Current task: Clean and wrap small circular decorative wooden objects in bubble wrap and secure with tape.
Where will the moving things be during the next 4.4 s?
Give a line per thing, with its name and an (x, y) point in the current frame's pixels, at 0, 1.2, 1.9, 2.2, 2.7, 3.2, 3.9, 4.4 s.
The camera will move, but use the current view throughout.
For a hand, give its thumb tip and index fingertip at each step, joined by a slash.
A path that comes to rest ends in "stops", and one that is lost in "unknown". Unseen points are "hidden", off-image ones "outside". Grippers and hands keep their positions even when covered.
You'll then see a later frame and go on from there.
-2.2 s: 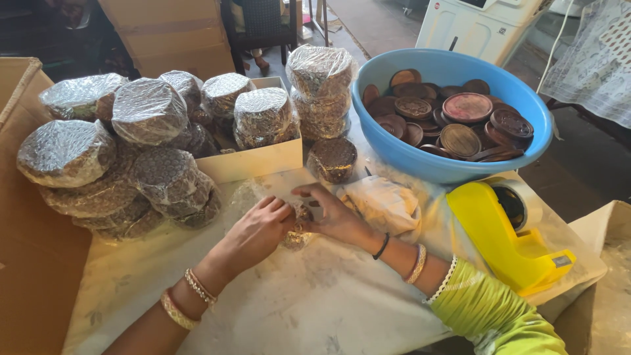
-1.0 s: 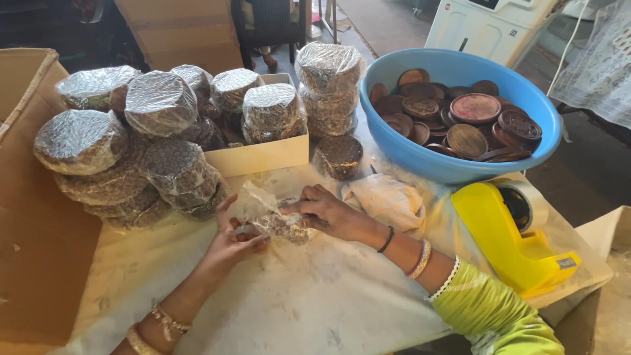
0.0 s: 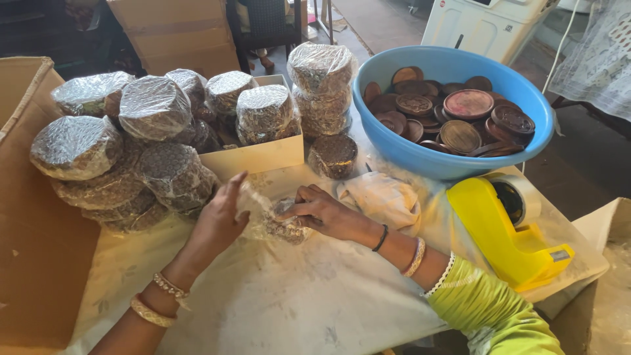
bubble-wrapped round wooden piece: (285, 224) (287, 223) (291, 225) (291, 225) (291, 226) (295, 227) (308, 206) (307, 208)
left hand: (247, 214)/(245, 171) (274, 187)/(276, 182) (282, 213)/(285, 206) (289, 214)/(287, 196) (289, 218)/(288, 208) (295, 225)/(294, 205) (308, 224)/(303, 183) (309, 220)/(307, 184)
right hand: (302, 225)/(279, 221) (300, 219)/(295, 203) (299, 224)/(296, 201) (301, 225)/(302, 209) (300, 222)/(307, 214) (314, 199)/(316, 188) (313, 221)/(304, 189) (318, 220)/(308, 188)

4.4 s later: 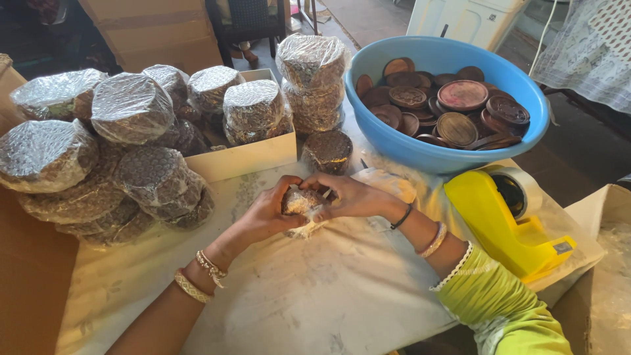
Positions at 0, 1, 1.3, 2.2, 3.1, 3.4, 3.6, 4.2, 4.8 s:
left hand: (306, 221)/(303, 184) (301, 219)/(304, 180) (311, 237)/(303, 170) (313, 215)/(307, 178) (314, 213)/(308, 174) (314, 214)/(308, 174) (315, 213)/(307, 173) (313, 207)/(303, 169) (314, 199)/(298, 179)
right hand: (315, 221)/(304, 188) (310, 219)/(305, 188) (310, 219)/(305, 188) (318, 213)/(304, 188) (326, 212)/(304, 186) (327, 206)/(306, 185) (324, 200)/(306, 185) (327, 184)/(312, 180) (326, 194)/(322, 187)

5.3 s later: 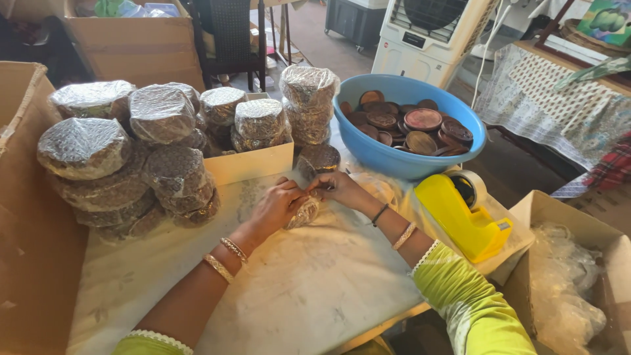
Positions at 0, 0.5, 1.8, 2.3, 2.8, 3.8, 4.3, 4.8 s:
strip of clear tape: hidden hidden (501, 218) (501, 228) (505, 230) (430, 222) (310, 167) (307, 183)
right hand: (313, 195)/(309, 191) (450, 180)/(448, 175) (512, 217)/(511, 216) (508, 232)/(508, 233) (511, 234)/(509, 236) (428, 226)/(430, 227) (310, 189)/(312, 185) (308, 193)/(309, 185)

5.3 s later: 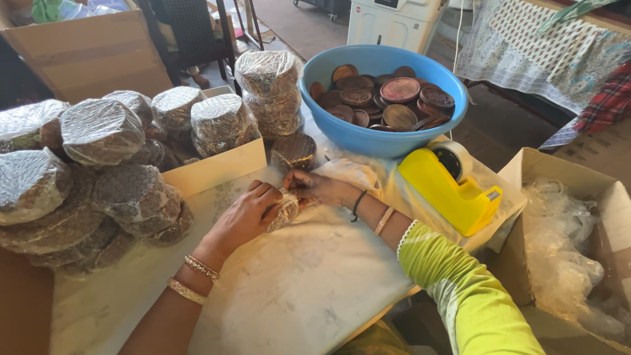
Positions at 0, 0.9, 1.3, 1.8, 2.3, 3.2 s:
bubble-wrapped round wooden piece: (282, 208) (268, 198) (272, 193) (281, 160) (287, 140) (283, 139)
left hand: (281, 209)/(279, 200) (248, 182)/(262, 177) (265, 194)/(264, 176) (237, 180)/(243, 177) (253, 186)/(257, 183) (260, 192)/(261, 188)
right hand: (290, 193)/(286, 189) (287, 208)/(272, 172) (284, 191)/(278, 173) (300, 160)/(294, 152) (304, 128)/(304, 126) (288, 157)/(288, 126)

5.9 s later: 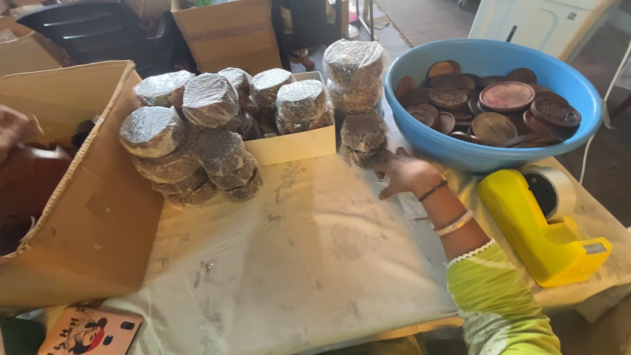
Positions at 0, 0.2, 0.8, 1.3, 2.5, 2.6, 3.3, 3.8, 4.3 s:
white cleaning cloth: (408, 197) (407, 193) (311, 168) (324, 175) (292, 143) (306, 153) (285, 158) (268, 178) (293, 168)
dark carved wooden bowl: hidden (38, 124) (307, 177) (334, 158) (322, 192) (317, 182) (300, 171) (311, 168) (323, 170)
right hand: (380, 195)/(382, 177) (394, 195)/(385, 170) (299, 201)/(307, 168) (353, 147)/(347, 154) (331, 168)/(328, 149) (337, 163)/(338, 149) (309, 205)/(312, 163) (308, 187)/(311, 170) (332, 166)/(333, 155)

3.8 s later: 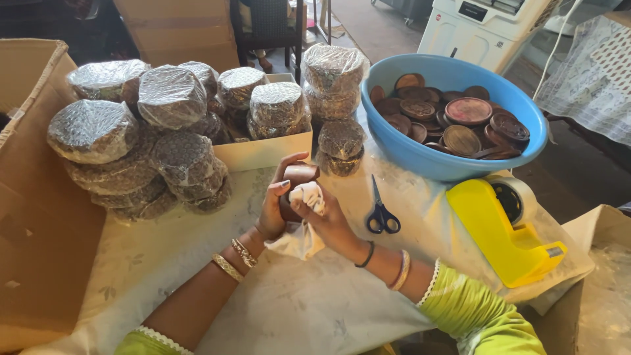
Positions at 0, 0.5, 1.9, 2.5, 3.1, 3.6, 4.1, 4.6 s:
white cleaning cloth: (305, 217) (321, 199) (316, 214) (305, 188) (297, 198) (346, 164) (314, 202) (331, 187)
dark carved wooden bowl: (298, 185) (307, 186) (283, 169) (286, 177) (294, 190) (299, 200) (292, 184) (317, 186)
left hand: (285, 183)/(306, 154) (315, 192)/(304, 159) (250, 155)/(274, 143) (267, 164)/(288, 142) (294, 184)/(308, 171) (289, 181)/(314, 169) (268, 173)/(287, 149) (298, 182)/(292, 161)
right hand: (294, 205)/(295, 186) (316, 181)/(316, 169) (315, 202)/(311, 199) (305, 210)/(297, 184) (295, 221)/(281, 203) (356, 152)/(349, 145) (319, 176)/(303, 174) (352, 157)/(333, 160)

